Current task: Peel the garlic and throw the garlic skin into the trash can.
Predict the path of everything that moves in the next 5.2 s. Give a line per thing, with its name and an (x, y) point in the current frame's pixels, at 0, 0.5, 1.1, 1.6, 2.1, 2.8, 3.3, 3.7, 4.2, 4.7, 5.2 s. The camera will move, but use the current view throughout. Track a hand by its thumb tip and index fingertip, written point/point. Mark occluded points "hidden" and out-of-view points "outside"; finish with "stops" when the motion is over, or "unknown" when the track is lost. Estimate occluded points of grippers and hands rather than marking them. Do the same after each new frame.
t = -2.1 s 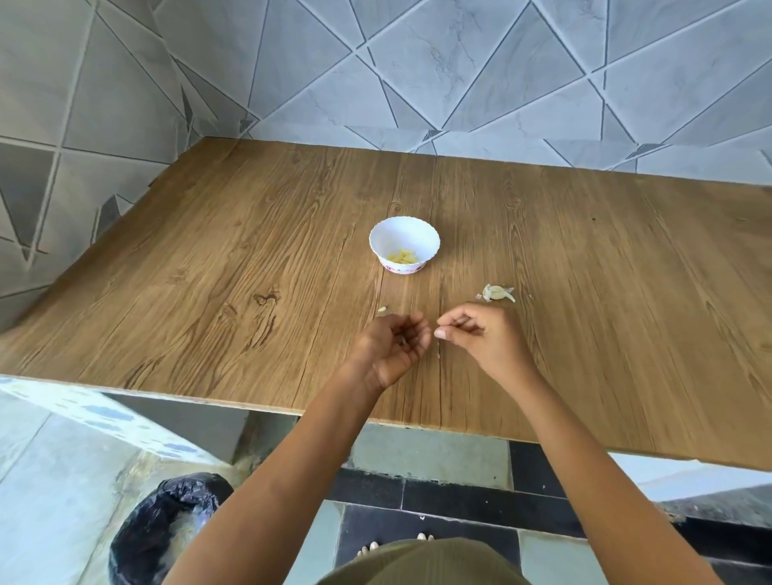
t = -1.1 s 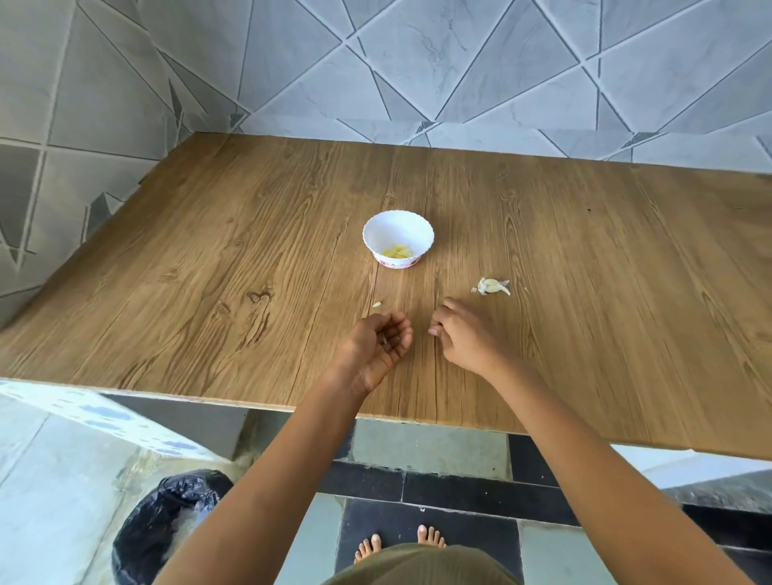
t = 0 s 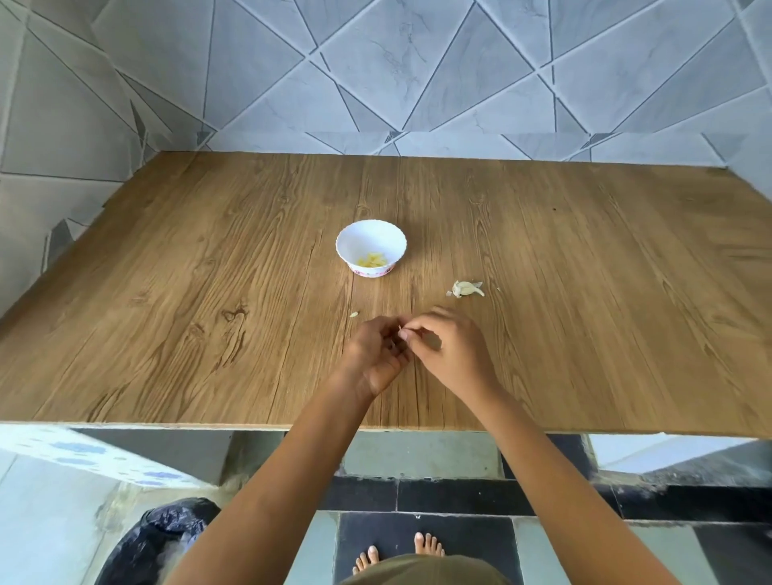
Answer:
bunch of garlic skins: (392, 344) (390, 348) (363, 366) (102, 584) hidden hidden hidden hidden hidden hidden hidden
left hand: (398, 323)/(410, 324) (395, 326)/(412, 327) (372, 343)/(388, 340) (98, 536)/(112, 523) outside outside/(135, 584) outside/(141, 573) unknown
right hand: (403, 328)/(404, 333) (400, 333)/(402, 332) (441, 370)/(440, 345) (200, 489)/(178, 471) (41, 567)/(24, 563) (127, 557)/(126, 553) unknown

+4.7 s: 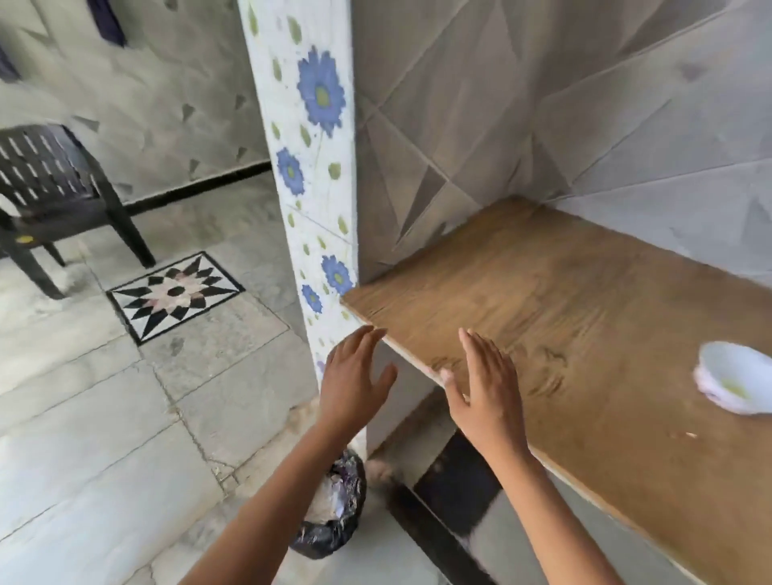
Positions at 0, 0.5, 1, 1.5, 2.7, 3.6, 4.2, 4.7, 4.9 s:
left hand: (395, 361)/(386, 330) (682, 442)/(697, 416) (731, 404)/(723, 409) (765, 367)/(758, 373) outside outside outside outside outside
right hand: (448, 366)/(460, 333) outside outside outside outside outside outside outside outside

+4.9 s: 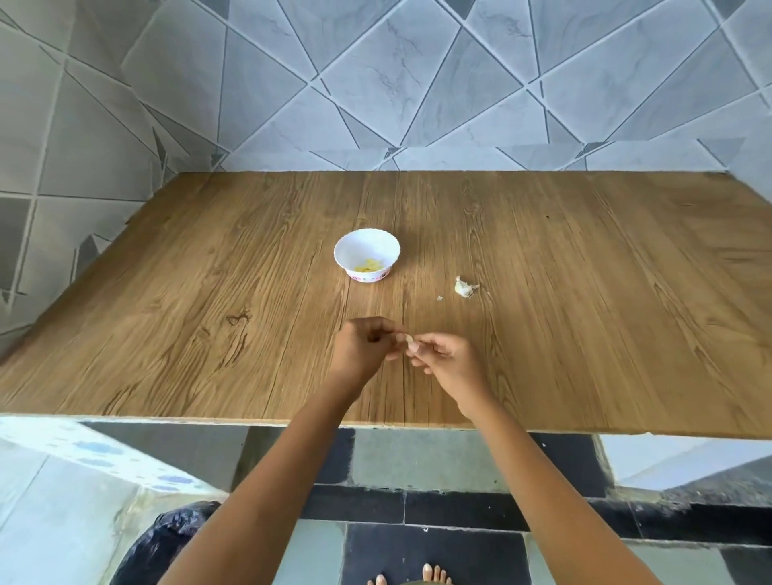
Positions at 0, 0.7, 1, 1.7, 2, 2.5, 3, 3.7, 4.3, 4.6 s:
slender garlic clove: (408, 340) (399, 332) (399, 332) (403, 321) (402, 325) (401, 324) (409, 329) (402, 330) (399, 327) (397, 326)
left hand: (400, 337)/(405, 336) (399, 331)/(396, 334) (397, 331)/(396, 336) (400, 323)/(401, 326) (394, 325)/(391, 328) (395, 324)/(399, 325) (385, 328)/(390, 335) (387, 333)/(394, 327) (392, 329)/(396, 326) (390, 325)/(392, 325)
right hand: (409, 344)/(405, 341) (413, 324)/(409, 334) (408, 327)/(406, 337) (409, 314)/(405, 326) (408, 323)/(405, 329) (403, 323)/(397, 325) (412, 326)/(406, 333) (408, 325)/(404, 333) (407, 323)/(401, 331) (402, 333)/(399, 325)

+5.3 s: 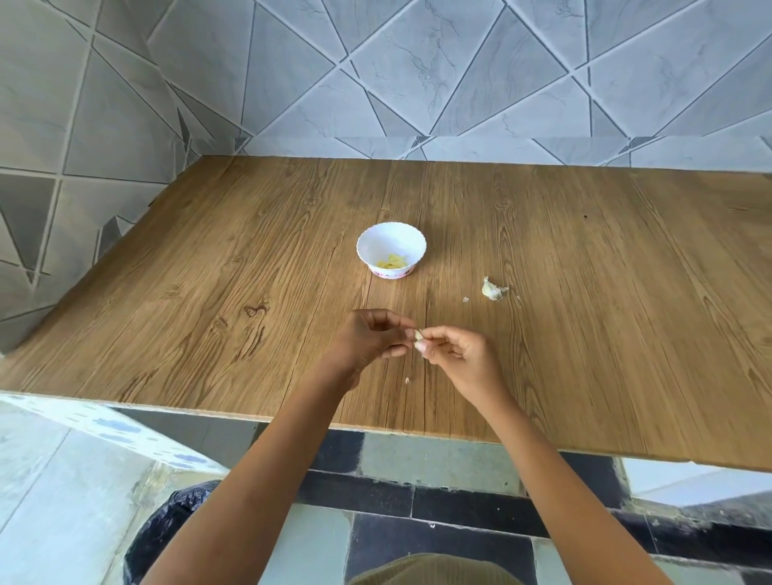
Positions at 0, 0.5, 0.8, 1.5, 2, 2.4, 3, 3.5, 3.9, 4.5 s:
left hand: (413, 334)/(415, 329) (415, 338)/(418, 339) (416, 335)/(421, 332) (390, 338)/(406, 335) (397, 342)/(417, 340) (404, 337)/(410, 336) (416, 323)/(420, 331) (421, 328)/(423, 330) (424, 338)/(428, 330) (409, 339)/(403, 328)
right hand: (418, 343)/(416, 336) (426, 337)/(425, 344) (423, 338)/(419, 342) (429, 339)/(430, 341) (439, 348)/(430, 342) (426, 347)/(424, 337) (424, 339)/(421, 335) (421, 340)/(420, 324) (432, 336)/(430, 322) (424, 341)/(422, 322)

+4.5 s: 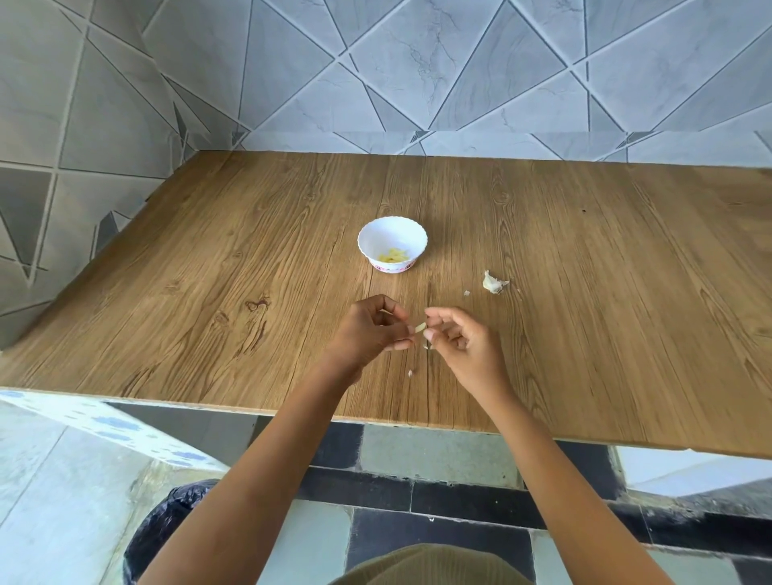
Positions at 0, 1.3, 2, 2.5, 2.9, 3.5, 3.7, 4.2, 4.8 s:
slender garlic clove: (421, 327) (429, 322) (432, 322) (434, 324) (392, 308) (378, 303) stops
bunch of garlic skins: (427, 346) (427, 346) (427, 346) (427, 346) (427, 346) (427, 346) (423, 347) (414, 350) (403, 353)
left hand: (412, 331)/(407, 320) (423, 312)/(426, 330) (401, 314)/(418, 321) (429, 327)/(434, 324) (386, 312)/(387, 306) (373, 321)/(382, 312) (371, 327)/(378, 321) (371, 337)/(376, 333) (410, 328)/(421, 327)
right hand: (427, 334)/(425, 314) (433, 315)/(425, 338) (436, 328)/(433, 334) (433, 322)/(432, 333) (450, 335)/(442, 322) (427, 353)/(445, 315) (412, 361)/(415, 334) (428, 372)/(414, 378) (424, 333)/(407, 329)

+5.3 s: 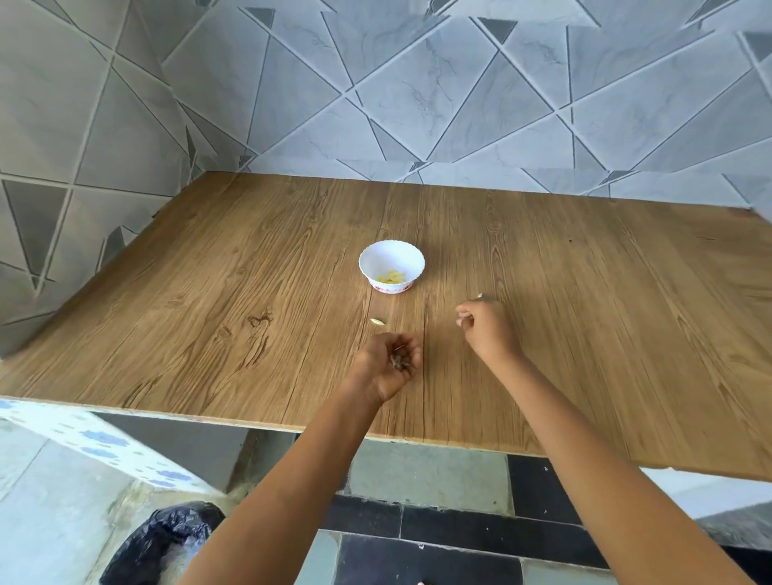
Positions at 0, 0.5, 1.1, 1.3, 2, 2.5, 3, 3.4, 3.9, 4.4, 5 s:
bunch of garlic skins: (399, 357) (400, 354) (426, 348) (425, 348) (147, 505) outside hidden hidden hidden hidden hidden
left hand: (402, 339)/(415, 338) (402, 335)/(415, 335) (428, 333)/(439, 333) (424, 332)/(438, 332) (146, 477)/(152, 465) outside (130, 584)/(143, 575) (135, 566)/(149, 556) (109, 584)/(120, 570) outside (285, 351)/(281, 327)
right hand: (472, 319)/(461, 326) (458, 329)/(450, 319) (444, 338)/(435, 335) (444, 339)/(435, 331) (222, 443)/(205, 424) (69, 553)/(64, 530) (155, 563)/(152, 551) (127, 572)/(119, 573) (151, 560)/(156, 553) (41, 529)/(41, 493) (344, 362)/(359, 334)

